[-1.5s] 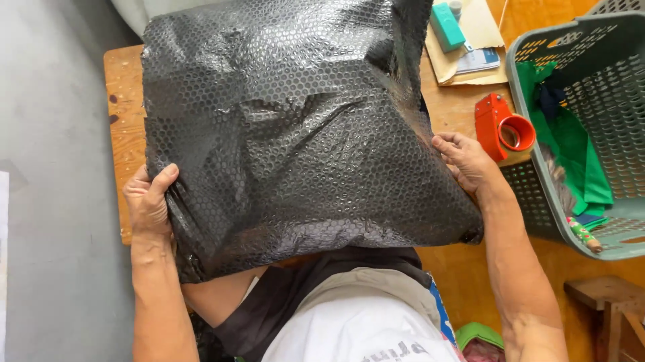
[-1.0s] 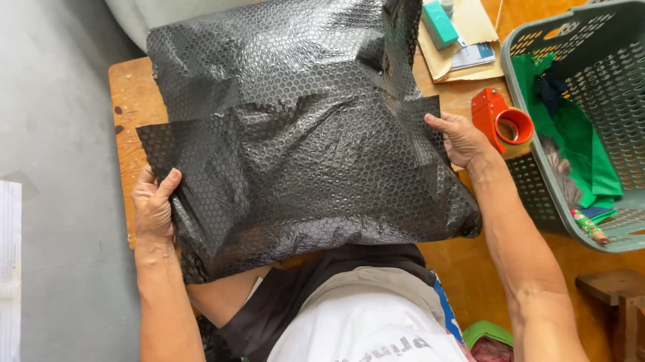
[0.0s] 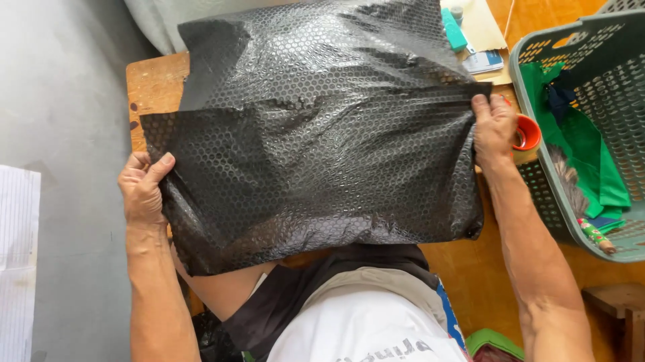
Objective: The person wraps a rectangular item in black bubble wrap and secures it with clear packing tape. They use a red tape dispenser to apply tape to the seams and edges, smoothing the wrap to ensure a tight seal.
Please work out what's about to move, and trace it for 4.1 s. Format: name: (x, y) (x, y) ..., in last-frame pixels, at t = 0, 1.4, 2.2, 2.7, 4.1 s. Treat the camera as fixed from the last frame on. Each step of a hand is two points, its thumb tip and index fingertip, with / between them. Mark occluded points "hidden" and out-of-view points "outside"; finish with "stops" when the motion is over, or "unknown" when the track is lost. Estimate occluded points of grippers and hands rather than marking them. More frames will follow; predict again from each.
black bubble wrap: (317, 136) (317, 132) (317, 129) (302, 129) (294, 128)
left hand: (168, 154)/(159, 160) (164, 130)/(163, 135) (192, 132)/(181, 144) (188, 134)/(184, 145) (197, 185)/(177, 184)
right hand: (481, 92)/(477, 99) (469, 91)/(474, 94) (454, 95)/(461, 92) (387, 82)/(400, 68) (277, 155)/(272, 112)

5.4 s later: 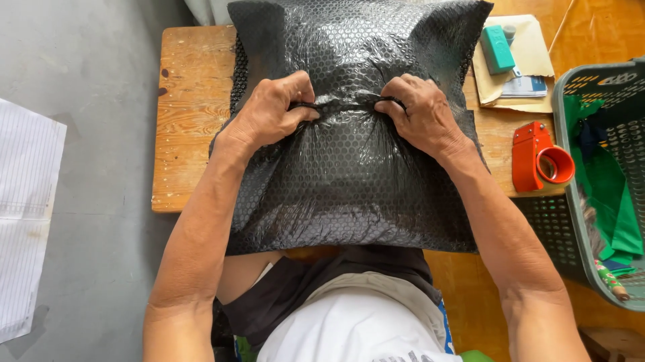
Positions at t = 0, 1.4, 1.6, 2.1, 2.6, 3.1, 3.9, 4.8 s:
black bubble wrap: (353, 126) (353, 126) (356, 125) (354, 126) (354, 126) (357, 122) (363, 122) (373, 130)
left hand: (319, 113)/(309, 103) (356, 142)/(348, 94) (357, 147)/(349, 102) (359, 153)/(352, 105) (359, 154)/(352, 107) (355, 154)/(347, 106) (366, 173)/(335, 114) (380, 197)/(354, 132)
right hand: (377, 103)/(384, 98) (334, 173)/(345, 117) (367, 135)/(383, 91) (346, 98)/(356, 54) (386, 38)/(420, 39) (364, 143)/(387, 94) (364, 140)/(404, 90) (524, 163)/(543, 169)

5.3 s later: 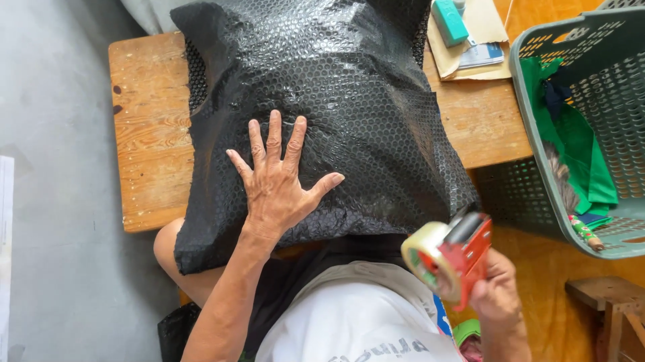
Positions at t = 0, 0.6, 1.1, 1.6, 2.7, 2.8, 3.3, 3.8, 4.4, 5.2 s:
black bubble wrap: (317, 116) (322, 115) (320, 111) (321, 115) (313, 71) (312, 68) (305, 70) (311, 105) stops
red tape dispenser: (453, 258) (516, 120) (493, 116) (489, 112) (486, 112) (493, 113) (509, 170) (386, 244) (339, 243) (331, 250)
left hand: (340, 178)/(302, 118) (344, 178)/(306, 118) (345, 176)/(304, 115) (343, 176)/(303, 115) (334, 125)/(292, 69) (333, 126)/(291, 68) (328, 126)/(284, 70) (333, 124)/(269, 73) (307, 218)/(306, 197) (308, 219)/(302, 204)
right hand: (477, 288)/(453, 264) (497, 138)/(518, 141) (466, 134)/(499, 131) (356, 257)/(363, 234) (484, 115)/(505, 113) (466, 119)/(500, 114) (502, 169)/(509, 179) (403, 265)/(389, 246) (352, 266)/(353, 254) (341, 297)/(345, 268)

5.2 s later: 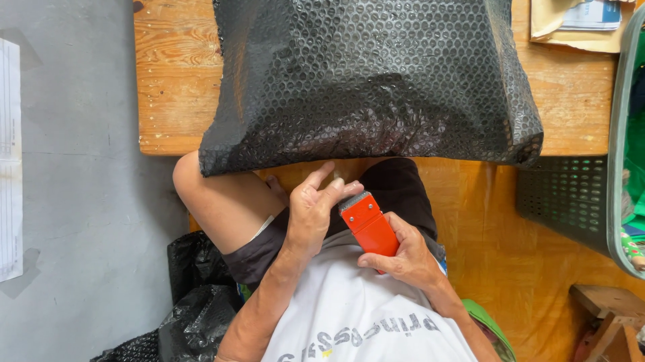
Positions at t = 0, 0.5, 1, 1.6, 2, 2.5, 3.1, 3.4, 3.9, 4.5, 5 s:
red tape dispenser: (370, 226) (369, 230) (370, 231) (377, 228) (377, 223) (378, 225) (381, 225) (389, 231) (560, 193) (585, 97) (583, 108)
left hand: (340, 181)/(334, 161) (345, 189)/(336, 167) (346, 185)/(353, 180) (360, 196)/(338, 153) (372, 209)/(342, 146) (359, 195)/(353, 162) (373, 206)/(348, 151) (380, 206)/(376, 165) (378, 216)/(355, 151) (375, 250)/(375, 160) (339, 226)/(371, 145)
right hand: (358, 267)/(368, 238) (366, 264)/(372, 238) (360, 261)/(378, 247) (366, 257)/(373, 234) (363, 252)/(371, 232) (365, 256)/(374, 235) (364, 251)/(374, 238) (368, 250)/(375, 232) (524, 200)/(559, 217) (547, 106)/(584, 109) (552, 156)/(542, 157)

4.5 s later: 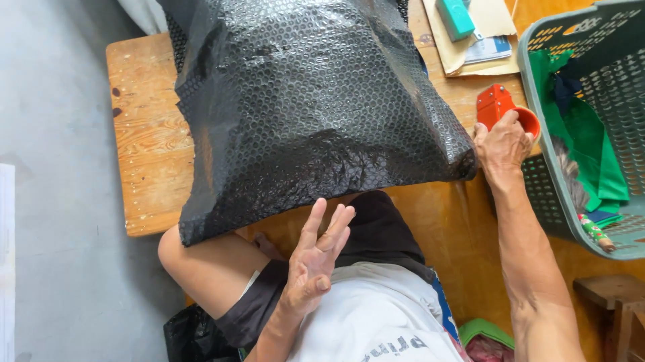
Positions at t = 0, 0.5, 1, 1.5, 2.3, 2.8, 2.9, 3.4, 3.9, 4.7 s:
black bubble wrap: (307, 80) (307, 80) (307, 80) (307, 80) (307, 80) (284, 69) (280, 67) (276, 65) (276, 70) (272, 73)
piece of clear tape: hidden hidden (339, 218) (334, 223) (316, 146) (308, 116) (306, 116) (306, 117) (277, 101) (200, 42)
left hand: (326, 280)/(322, 202) (291, 265)/(315, 190) (301, 291)/(311, 202) (317, 303)/(304, 204) (252, 108)/(233, 79) (231, 65)/(228, 55) (232, 64)/(226, 60) (227, 50)/(222, 52) (228, 56)/(222, 48) (228, 57)/(221, 49)
right hand: (478, 124)/(507, 120) (462, 170)/(455, 172) (350, 216)/(352, 200) (347, 222)/(354, 210) (336, 145)/(349, 112) (332, 115)/(341, 92) (332, 116)/(339, 93) (331, 117)/(338, 93) (310, 102)/(318, 72) (223, 42)/(231, 3)

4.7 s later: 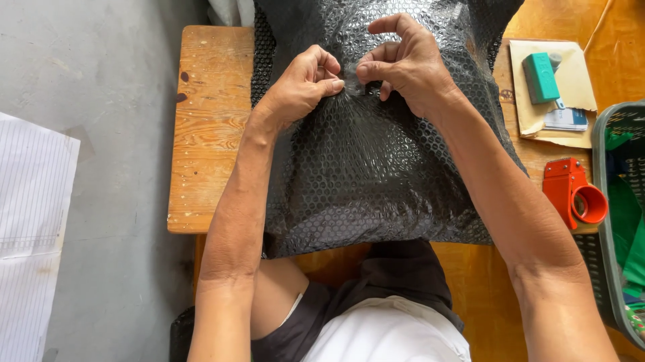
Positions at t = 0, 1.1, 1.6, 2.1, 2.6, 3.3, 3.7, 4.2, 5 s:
piece of clear tape: (352, 74) (344, 87) (341, 90) (339, 87) (330, 86) (334, 89) (334, 89) hidden hidden
left hand: (343, 83)/(339, 72) (340, 83)/(334, 71) (335, 83)/(331, 71) (335, 84)/(327, 71) (328, 78)/(323, 70) (331, 94)/(320, 72) (331, 94)/(320, 73) (330, 92)/(324, 81) (378, 133)/(371, 86)
right hand: (354, 70)/(370, 33) (347, 85)/(361, 39) (345, 92)/(357, 38) (342, 89)/(366, 32) (332, 84)/(361, 37) (350, 69)/(367, 45) (333, 102)/(357, 46) (357, 60)/(360, 53) (431, 122)/(450, 74)

